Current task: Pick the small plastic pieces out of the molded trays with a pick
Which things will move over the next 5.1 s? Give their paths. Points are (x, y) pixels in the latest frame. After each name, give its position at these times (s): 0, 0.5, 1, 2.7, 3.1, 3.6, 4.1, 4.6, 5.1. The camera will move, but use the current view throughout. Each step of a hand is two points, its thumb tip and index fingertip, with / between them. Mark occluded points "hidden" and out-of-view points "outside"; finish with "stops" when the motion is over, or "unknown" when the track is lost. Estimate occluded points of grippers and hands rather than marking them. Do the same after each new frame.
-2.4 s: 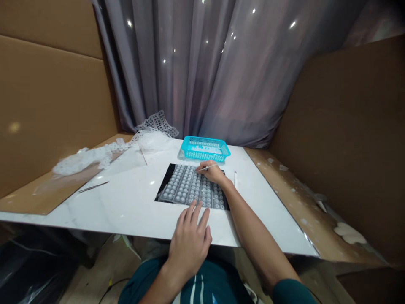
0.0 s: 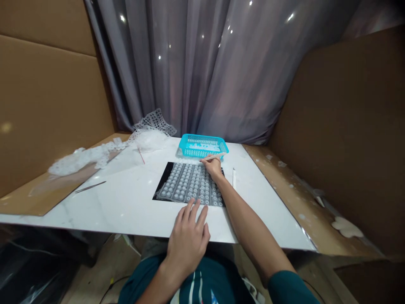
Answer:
thin white pick tool: (213, 158) (210, 160) (208, 161) (200, 158) (210, 156) (210, 155) (203, 159) (209, 157) (199, 163)
right hand: (201, 159)/(203, 161) (199, 162)/(200, 164) (199, 163)/(199, 165) (199, 161)/(198, 161) (200, 156)/(201, 158) (201, 159)/(202, 161) (199, 161)/(199, 162) (202, 156)/(202, 159) (184, 173)/(185, 174)

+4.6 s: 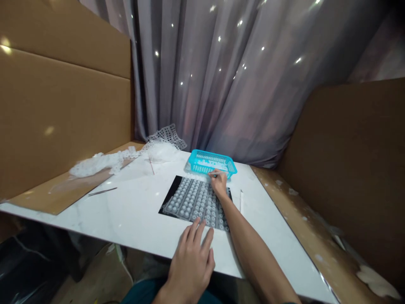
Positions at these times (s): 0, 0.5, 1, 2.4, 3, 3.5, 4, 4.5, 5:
thin white pick tool: (218, 175) (209, 180) (202, 202) (206, 201) (204, 201) (201, 202) (200, 205) (203, 194) (199, 198)
left hand: (212, 247)/(215, 227) (206, 246)/(214, 224) (211, 244)/(208, 222) (211, 245)/(210, 221) (211, 245)/(210, 223) (211, 245)/(209, 223) (211, 245)/(209, 224) (210, 243)/(210, 220) (210, 243)/(210, 221)
right hand: (210, 172)/(210, 176) (193, 188)/(194, 189) (188, 214)/(189, 214) (190, 208)/(194, 210) (191, 205)/(190, 209) (185, 211)/(189, 212) (184, 209)/(184, 212) (188, 205)/(190, 205) (187, 205)/(188, 206)

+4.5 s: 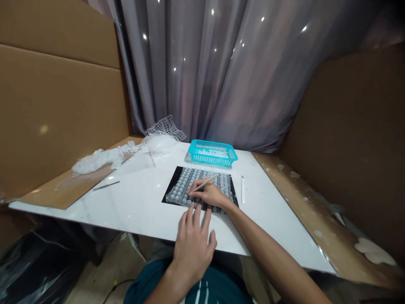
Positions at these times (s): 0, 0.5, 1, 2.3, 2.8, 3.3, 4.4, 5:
thin white pick tool: (204, 183) (200, 187) (202, 187) (204, 189) (205, 189) (203, 185) (208, 185) (209, 194)

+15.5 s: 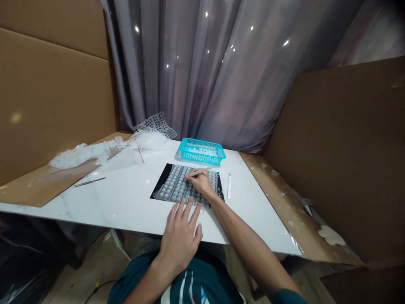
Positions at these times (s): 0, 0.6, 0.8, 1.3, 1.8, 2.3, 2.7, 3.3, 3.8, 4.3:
thin white pick tool: (198, 172) (194, 178) (194, 181) (194, 169) (194, 176) (190, 180) (196, 170) (198, 173) (198, 178) (199, 171)
left hand: (200, 223)/(202, 203) (200, 224)/(201, 203) (200, 223)/(201, 203) (195, 215)/(199, 202) (195, 215)/(197, 197) stops
right hand: (185, 176)/(188, 179) (181, 182)/(183, 184) (181, 182)/(182, 185) (181, 172)/(184, 176) (182, 179)/(183, 181) (183, 179)/(182, 181) (185, 171)/(186, 176) (187, 178)/(188, 179) (188, 180)/(186, 181) (189, 175)/(189, 177)

